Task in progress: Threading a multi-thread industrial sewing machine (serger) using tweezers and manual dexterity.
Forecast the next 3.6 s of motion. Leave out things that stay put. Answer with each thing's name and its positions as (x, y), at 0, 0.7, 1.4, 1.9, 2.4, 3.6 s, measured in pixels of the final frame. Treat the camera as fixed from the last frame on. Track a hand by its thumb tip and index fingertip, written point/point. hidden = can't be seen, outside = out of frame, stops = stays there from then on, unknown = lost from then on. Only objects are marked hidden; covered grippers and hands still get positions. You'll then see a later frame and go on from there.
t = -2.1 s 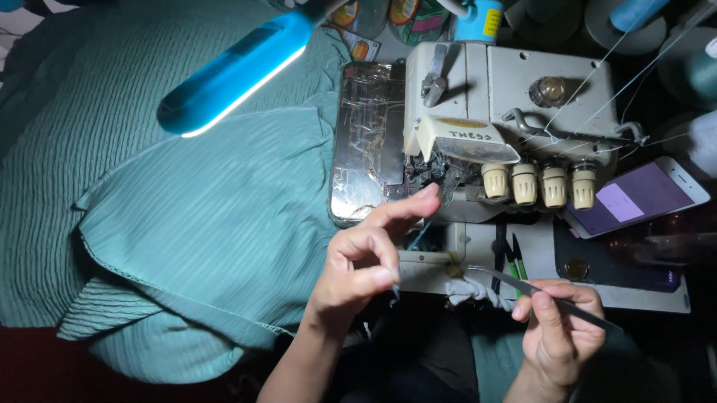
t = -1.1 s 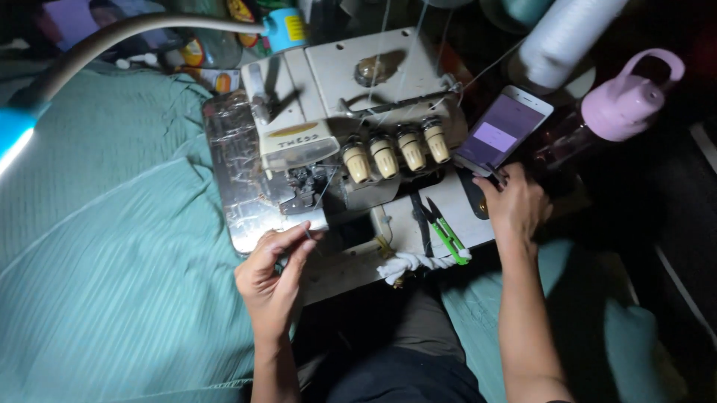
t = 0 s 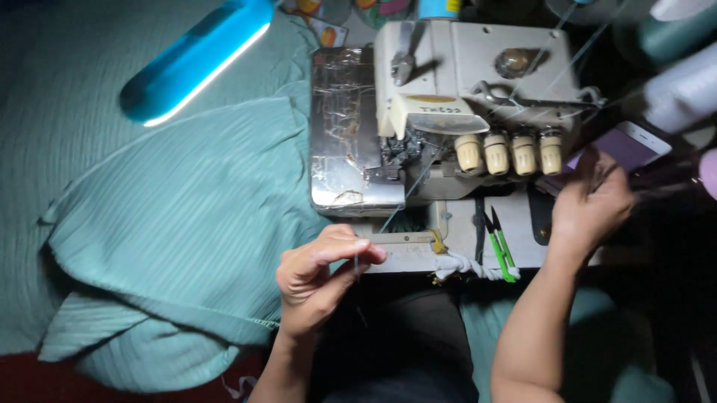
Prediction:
teal sewing thread: (401, 206) (399, 206) (399, 203) (415, 197) (420, 198) (416, 194)
water bottle with pink lid: (678, 181) (678, 181) (678, 181) (678, 181) (703, 211) (664, 218)
left hand: (365, 262)/(367, 244) (378, 250)/(382, 232) (378, 247)/(383, 233) (389, 234)/(395, 223) (399, 234)/(403, 223) (392, 230)/(396, 219)
right hand: (590, 157)/(588, 153) (619, 114)/(590, 102) (629, 112)/(598, 101) (647, 211)/outside (629, 208)/(705, 210) (563, 182)/(550, 190)

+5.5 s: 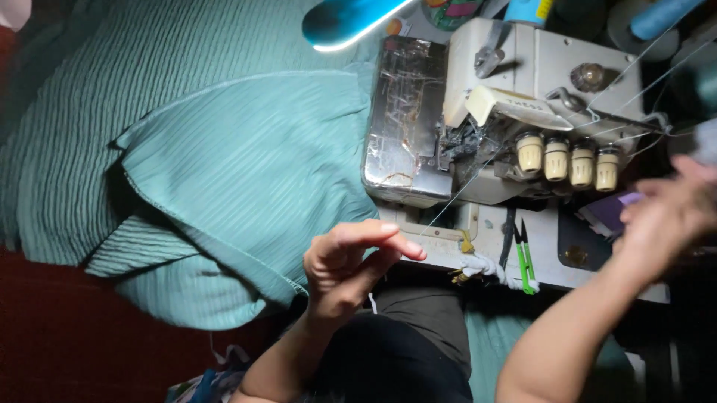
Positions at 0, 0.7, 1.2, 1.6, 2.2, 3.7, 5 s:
metal tweezers: hidden (479, 309) (377, 289) (360, 298) (502, 287) (465, 249) (517, 205)
teal sewing thread: (450, 203) (399, 208) (380, 210) (380, 208) (464, 186) (464, 186) (471, 170)
left hand: (399, 252)/(395, 228) (296, 248)/(286, 222) (273, 240)/(247, 222) (261, 239)/(237, 215) (345, 246)/(336, 239) (340, 243)/(330, 231) (350, 240)/(331, 256)
right hand: (699, 176)/(666, 172) (438, 305)/(453, 292) (348, 287)/(378, 283) (335, 286)/(361, 288) (468, 271)/(499, 277) (429, 241)/(450, 246) (502, 186)/(509, 199)

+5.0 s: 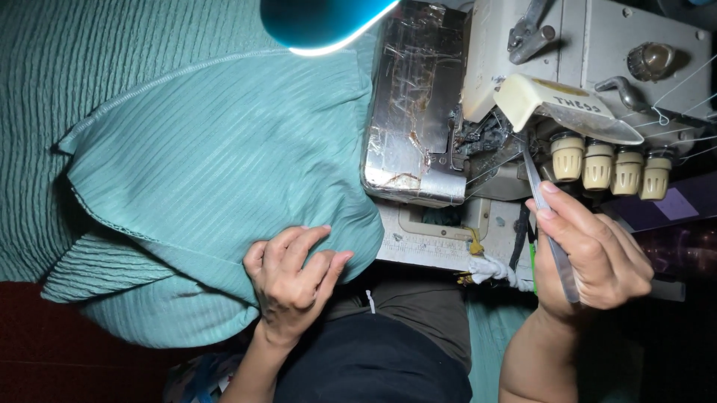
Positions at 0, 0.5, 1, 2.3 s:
metal tweezers: (547, 218) (549, 216) (561, 216) (559, 213)
right hand: (529, 193)/(538, 212) (525, 186)/(541, 209) (526, 184)/(548, 202) (529, 181)/(547, 197)

